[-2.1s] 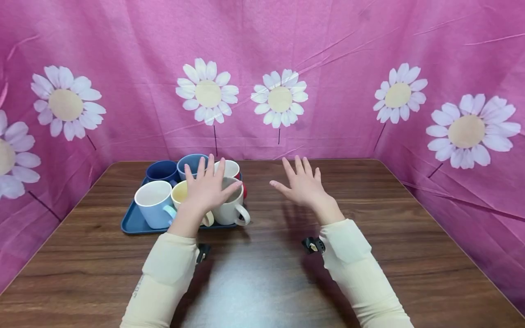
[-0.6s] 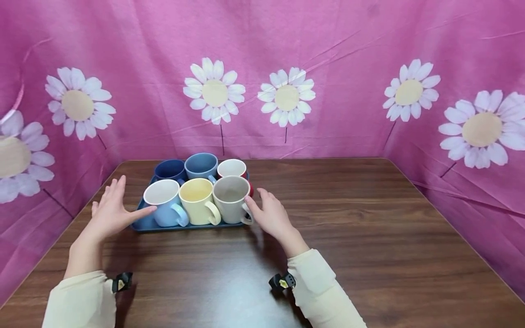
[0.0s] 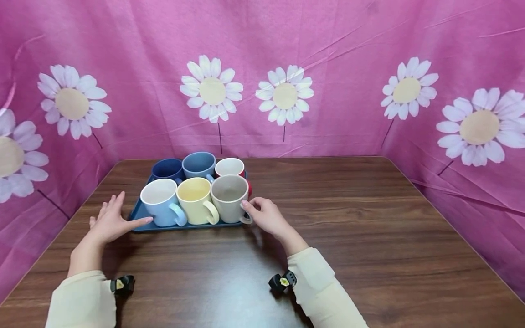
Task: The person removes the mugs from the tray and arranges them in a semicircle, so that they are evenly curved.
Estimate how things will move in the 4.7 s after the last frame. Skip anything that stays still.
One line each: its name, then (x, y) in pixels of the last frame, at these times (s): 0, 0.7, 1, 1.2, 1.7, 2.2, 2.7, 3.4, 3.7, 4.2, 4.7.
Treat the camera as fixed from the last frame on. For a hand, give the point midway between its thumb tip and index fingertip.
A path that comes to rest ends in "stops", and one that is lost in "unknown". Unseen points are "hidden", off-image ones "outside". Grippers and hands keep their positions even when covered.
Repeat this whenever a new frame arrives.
gray-beige mug: (230, 199) (229, 198) (230, 198) (230, 198) (230, 198) (231, 198) (234, 198) (259, 202) (287, 205) (322, 195) (345, 174)
left hand: (136, 205) (137, 215) (140, 218) stops
right hand: (247, 208) (244, 211) (243, 211) (243, 212) (243, 213) (243, 214) (246, 213) (277, 221) (305, 224) (340, 210) (361, 184)

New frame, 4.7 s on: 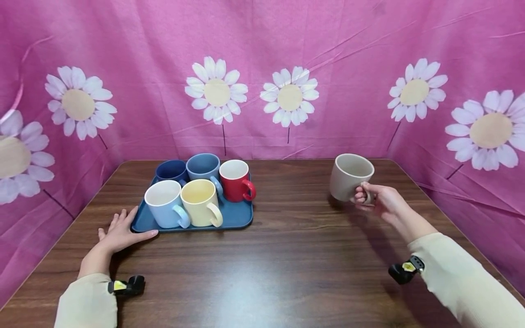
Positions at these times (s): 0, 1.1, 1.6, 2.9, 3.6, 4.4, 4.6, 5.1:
gray-beige mug: (351, 177) (348, 161) stops
right hand: (367, 188) (358, 167) (359, 165) (363, 165) (375, 173) (355, 190) (347, 192) (312, 197)

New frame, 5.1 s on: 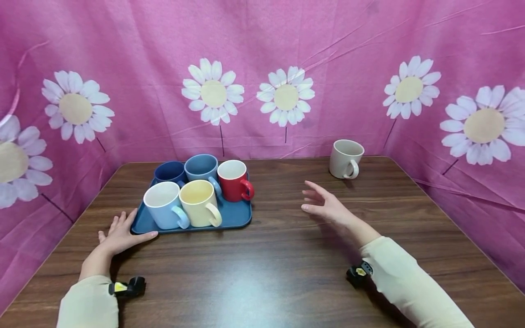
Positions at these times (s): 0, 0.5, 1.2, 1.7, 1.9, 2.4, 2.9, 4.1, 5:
pale yellow mug: (199, 203) (199, 203) (199, 203) (199, 203) (199, 203) (198, 203) (198, 203) (216, 207) (280, 197)
right hand: (310, 195) (275, 199) (234, 207) (217, 213) (214, 215) (209, 211) (208, 212) (235, 220) (302, 214)

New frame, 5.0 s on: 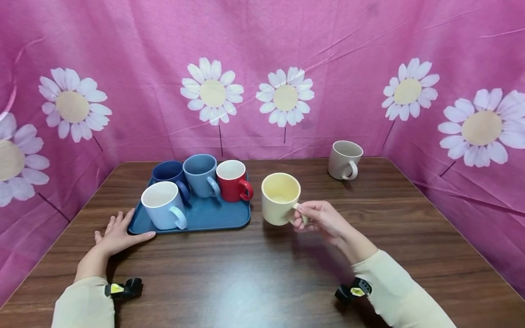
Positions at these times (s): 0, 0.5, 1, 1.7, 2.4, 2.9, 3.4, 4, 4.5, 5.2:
pale yellow mug: (280, 198) (306, 184) (316, 172) (321, 164) stops
right hand: (301, 215) (325, 196) (330, 180) (333, 169) (331, 170) (332, 170) (331, 170) (334, 174) (339, 187) (311, 203)

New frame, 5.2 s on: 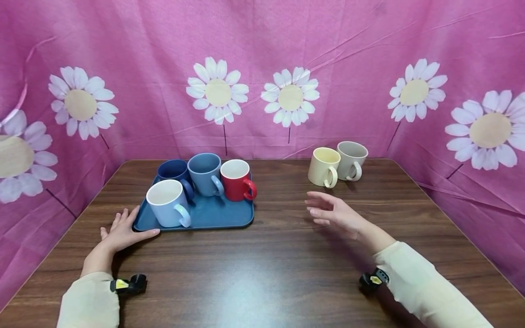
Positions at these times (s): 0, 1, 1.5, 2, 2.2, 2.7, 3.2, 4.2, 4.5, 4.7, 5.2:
light blue mug with white interior: (167, 203) (167, 203) (167, 203) (167, 203) (167, 203) (167, 202) (166, 203) (171, 206) (182, 208) (194, 208) (226, 212)
right hand: (315, 203) (234, 220) (202, 222) (185, 214) (182, 213) (176, 213) (176, 216) (187, 218) (200, 223) (212, 225) (248, 231)

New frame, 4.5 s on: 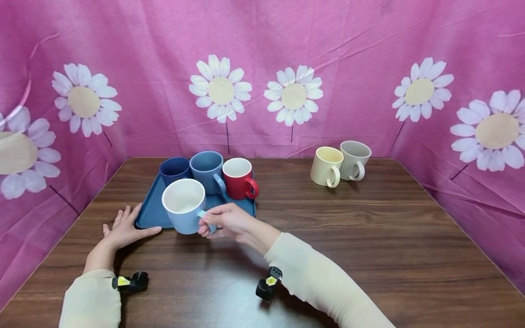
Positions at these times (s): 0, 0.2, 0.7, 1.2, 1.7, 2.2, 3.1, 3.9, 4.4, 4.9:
light blue mug with white interior: (185, 206) (195, 207) (228, 211) (269, 215) (296, 201) (305, 189) (309, 180) (313, 178) stops
right hand: (202, 221) (214, 224) (250, 230) (293, 234) (321, 221) (326, 204) (325, 191) stops

